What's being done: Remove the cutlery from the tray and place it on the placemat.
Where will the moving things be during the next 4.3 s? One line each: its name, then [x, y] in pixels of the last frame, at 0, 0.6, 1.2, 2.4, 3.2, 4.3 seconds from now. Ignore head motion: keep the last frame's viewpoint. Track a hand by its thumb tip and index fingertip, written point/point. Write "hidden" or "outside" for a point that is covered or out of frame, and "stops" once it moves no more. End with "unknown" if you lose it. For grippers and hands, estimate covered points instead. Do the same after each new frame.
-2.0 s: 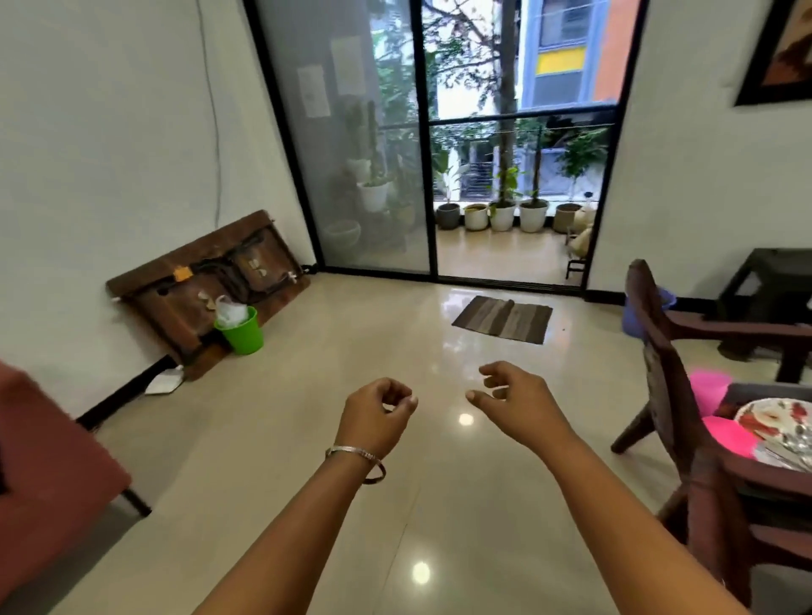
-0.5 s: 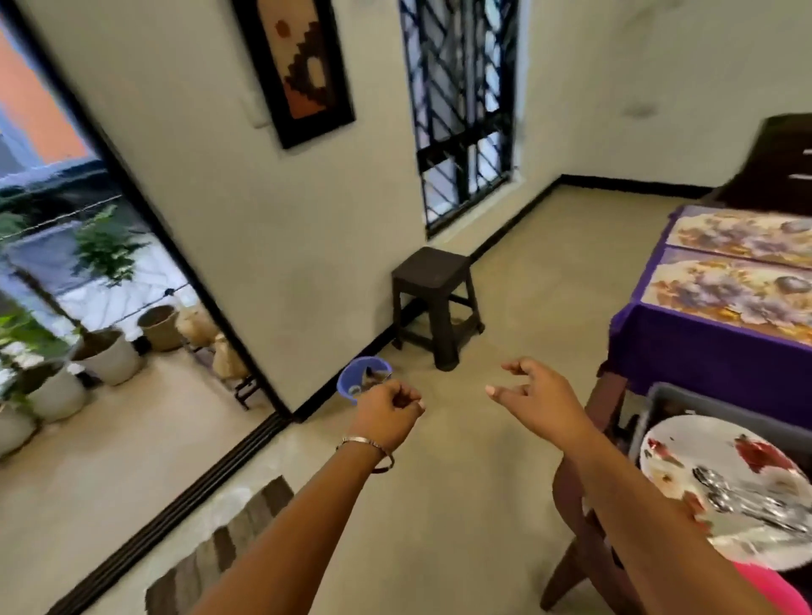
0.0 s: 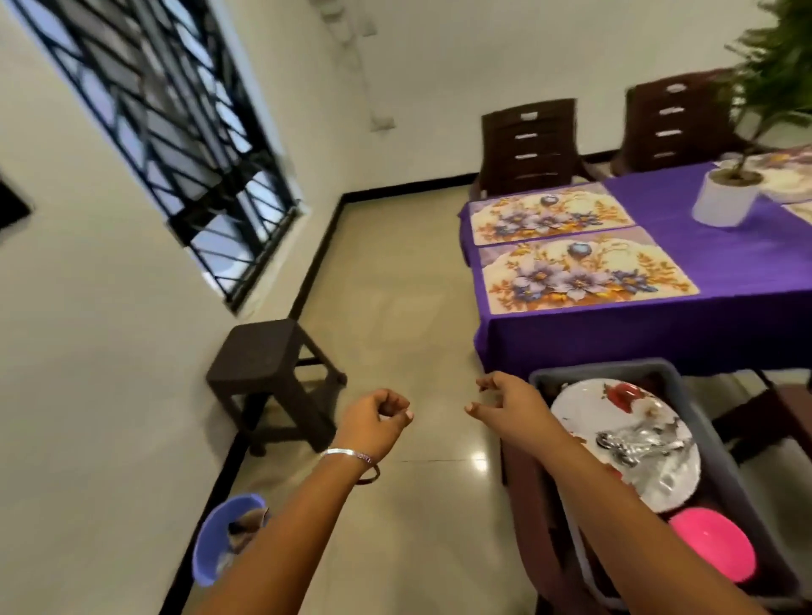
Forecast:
bunch of steel cutlery: [647, 446] [647, 446] [647, 446] [655, 462] [634, 430] [556, 354]
left hand: [410, 415]/[409, 412] [590, 407]/[590, 406] [599, 422]/[602, 416] [617, 451]/[627, 447] [628, 400]/[616, 400] [594, 363]/[584, 357]
right hand: [463, 405]/[475, 382] [608, 420]/[625, 416] [643, 443]/[688, 464] [650, 458]/[661, 465] [611, 436]/[616, 440] [572, 362]/[559, 321]

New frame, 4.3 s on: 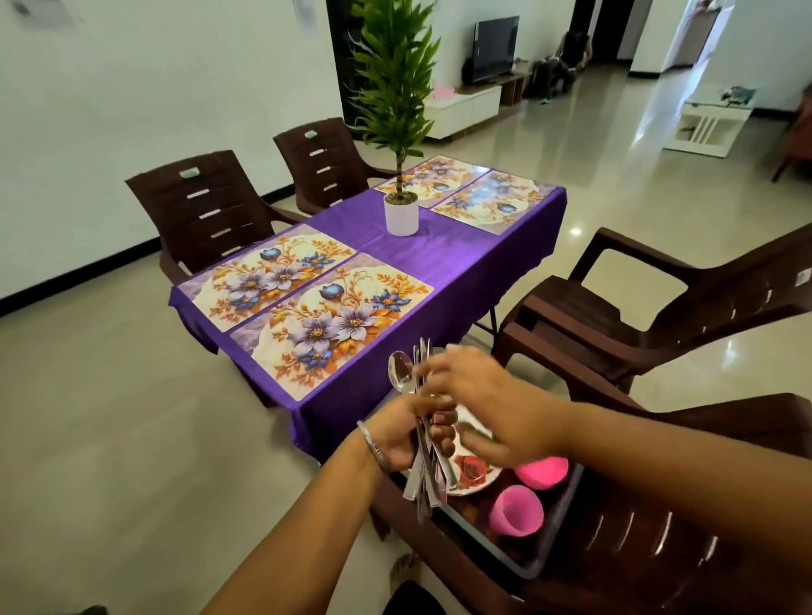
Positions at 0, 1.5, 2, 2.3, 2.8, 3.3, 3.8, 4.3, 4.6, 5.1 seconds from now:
bunch of steel cutlery: [425, 429] [83, 404] [53, 373] [89, 316] [210, 267] [274, 266] [289, 287] [272, 281] [262, 265] [271, 274]
left hand: [447, 408]/[445, 414] [133, 373]/[126, 370] [110, 344]/[105, 340] [114, 287]/[113, 286] [231, 247]/[244, 254] [298, 260]/[311, 264] [311, 288]/[314, 286] [298, 279]/[307, 277] [290, 261]/[297, 261] [297, 271]/[302, 269]
right hand: [452, 432]/[417, 400] [64, 353]/[81, 347] [61, 301]/[60, 312] [140, 289]/[138, 289] [223, 272]/[226, 269] [303, 272]/[299, 269] [319, 292]/[315, 282] [295, 288]/[294, 282] [292, 270]/[289, 265] [308, 279]/[300, 268]

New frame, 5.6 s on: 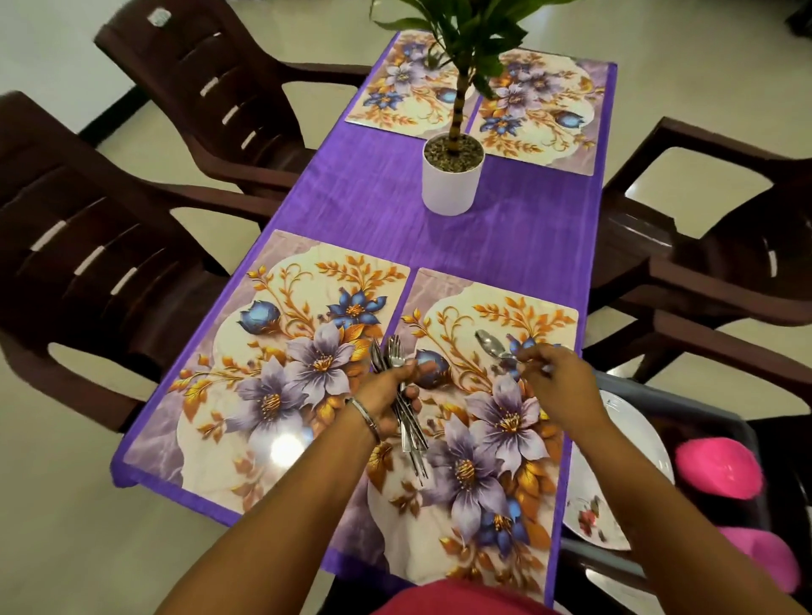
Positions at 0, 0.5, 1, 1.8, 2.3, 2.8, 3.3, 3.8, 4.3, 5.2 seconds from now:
steel spoon: [515, 359] [512, 312] [512, 313] [529, 317] stops
steel fork: hidden hidden hidden hidden hidden hidden hidden [434, 382] [526, 297] [517, 298]
right hand: [525, 368]/[519, 358] [520, 315]/[514, 309] [513, 314]/[509, 307] [532, 319]/[528, 309] [419, 349]/[419, 346] [419, 356]/[420, 357] [427, 384]/[429, 365] [436, 394]/[439, 368] [538, 304]/[527, 298] [516, 297]/[510, 291]

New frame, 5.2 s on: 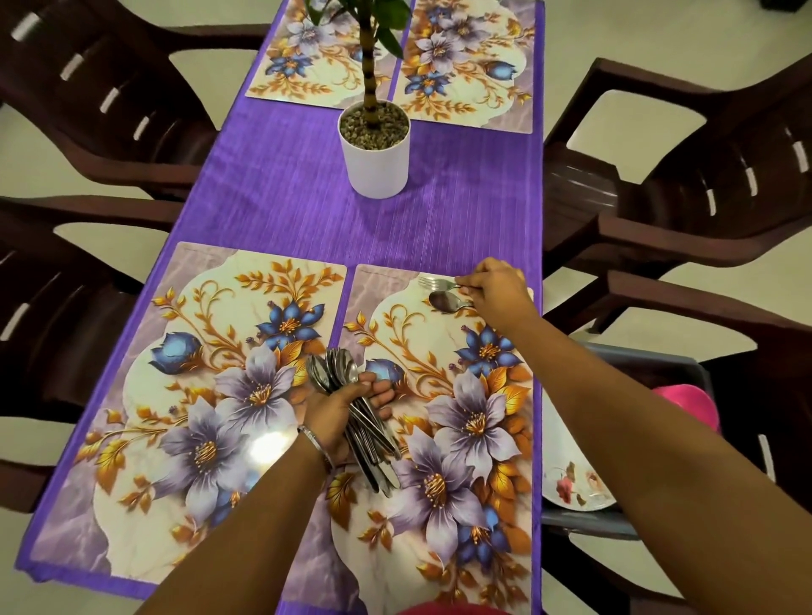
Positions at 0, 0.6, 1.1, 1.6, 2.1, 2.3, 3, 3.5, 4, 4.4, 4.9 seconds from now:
bunch of steel cutlery: [355, 418] [357, 417] [360, 502] outside outside outside outside outside outside outside outside
steel table knife: hidden hidden hidden hidden hidden hidden outside [404, 581] [407, 594] [422, 603] outside
left hand: [373, 384]/[379, 377] [371, 381]/[380, 378] [358, 442]/[383, 444] [326, 562]/[357, 570] outside outside outside outside outside [285, 602]/outside [315, 592]/outside
right hand: [466, 284]/[458, 277] [442, 310]/[439, 292] [386, 485]/[387, 489] outside outside outside outside [437, 595]/[424, 562] [419, 592]/[414, 574] [436, 601]/[424, 583] [426, 611]/[425, 582]

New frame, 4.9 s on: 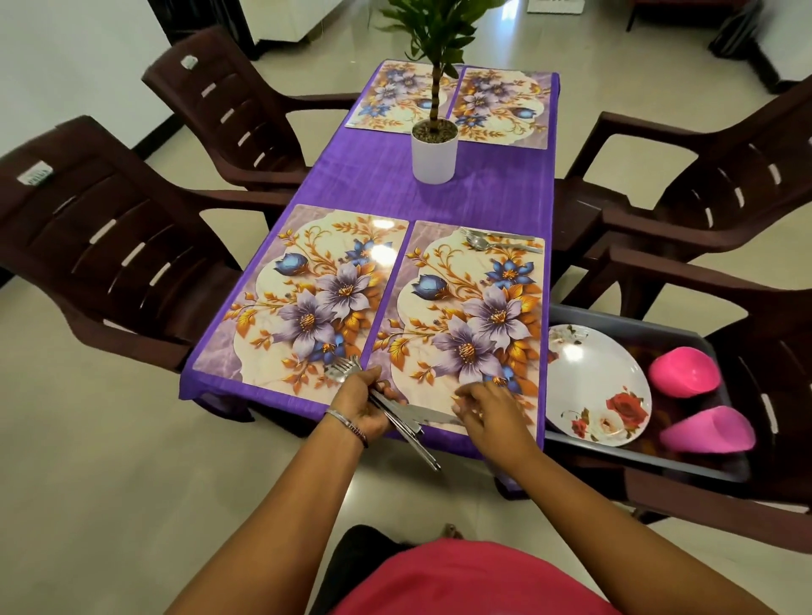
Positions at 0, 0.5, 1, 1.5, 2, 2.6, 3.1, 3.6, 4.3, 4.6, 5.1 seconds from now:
bunch of steel cutlery: [384, 407] [313, 365] [212, 323] [189, 294] [254, 276] [277, 276] [277, 275] [264, 274] [243, 268] [243, 274] [180, 323]
steel table knife: hidden hidden hidden [316, 311] [329, 255] [342, 232] [346, 216] stops
steel spoon: hidden hidden hidden hidden hidden hidden hidden hidden hidden [280, 245] [279, 287]
left hand: [384, 372]/[384, 376] [312, 343]/[310, 343] [205, 300]/[199, 297] [187, 278]/[177, 278] [263, 253]/[255, 252] [291, 271]/[285, 274] [292, 271]/[288, 273] [280, 262]/[272, 258] [268, 247]/[276, 254] [270, 259]/[272, 266] [216, 308]/[205, 313]
right hand: [457, 404]/[457, 393] [348, 391]/[357, 378] [246, 336]/[243, 327] [321, 334]/[309, 324] [314, 272]/[312, 272] [314, 243]/[334, 225] [322, 223]/[342, 213] [318, 227]/[332, 216] [269, 237]/[284, 234] [300, 231]/[305, 223] [311, 274]/[311, 273]

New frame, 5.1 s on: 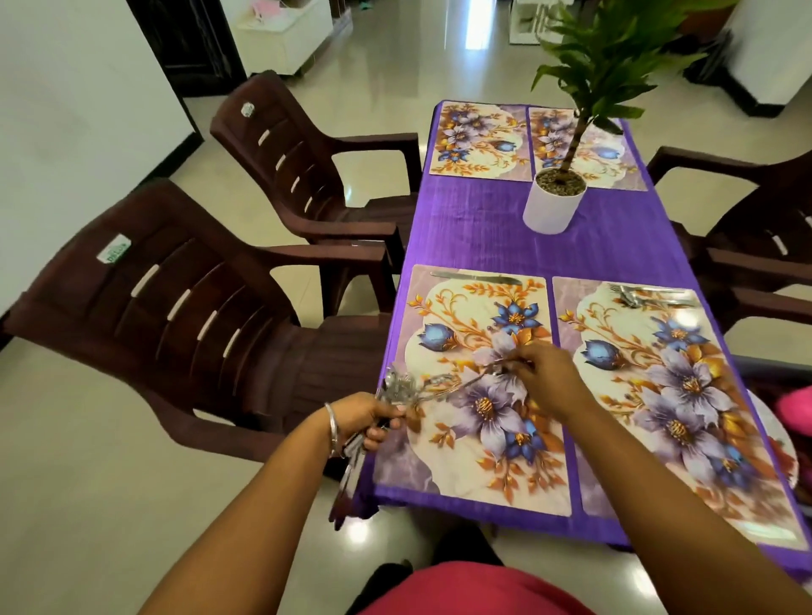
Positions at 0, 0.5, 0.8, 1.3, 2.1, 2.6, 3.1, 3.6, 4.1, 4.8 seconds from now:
bunch of steel cutlery: [369, 437] [335, 458] [337, 462] [345, 463] [358, 473] [340, 477] [343, 439] [344, 427] [319, 430] [345, 490]
steel spoon: [469, 380] [432, 469] [427, 480] [436, 486] [434, 494] [434, 494] [434, 494] [434, 494] [430, 460] [440, 458]
steel fork: hidden hidden hidden hidden hidden [440, 395] [442, 429] [414, 405] [382, 403] [444, 481]
left hand: [402, 413]/[402, 423] [358, 426]/[365, 431] [363, 430]/[371, 437] [371, 432]/[380, 439] [409, 454]/[420, 468] [382, 460]/[393, 473] [392, 412]/[367, 431] [368, 400]/[378, 418] [339, 403]/[349, 421] [389, 473]/[375, 477]
right hand: [512, 364]/[505, 361] [482, 477]/[483, 471] [479, 487]/[479, 483] [487, 492]/[490, 488] [415, 431]/[417, 413] [489, 377]/[485, 381] [500, 430]/[489, 426] [461, 449]/[476, 424] [431, 458]/[432, 448] [493, 493]/[481, 497]

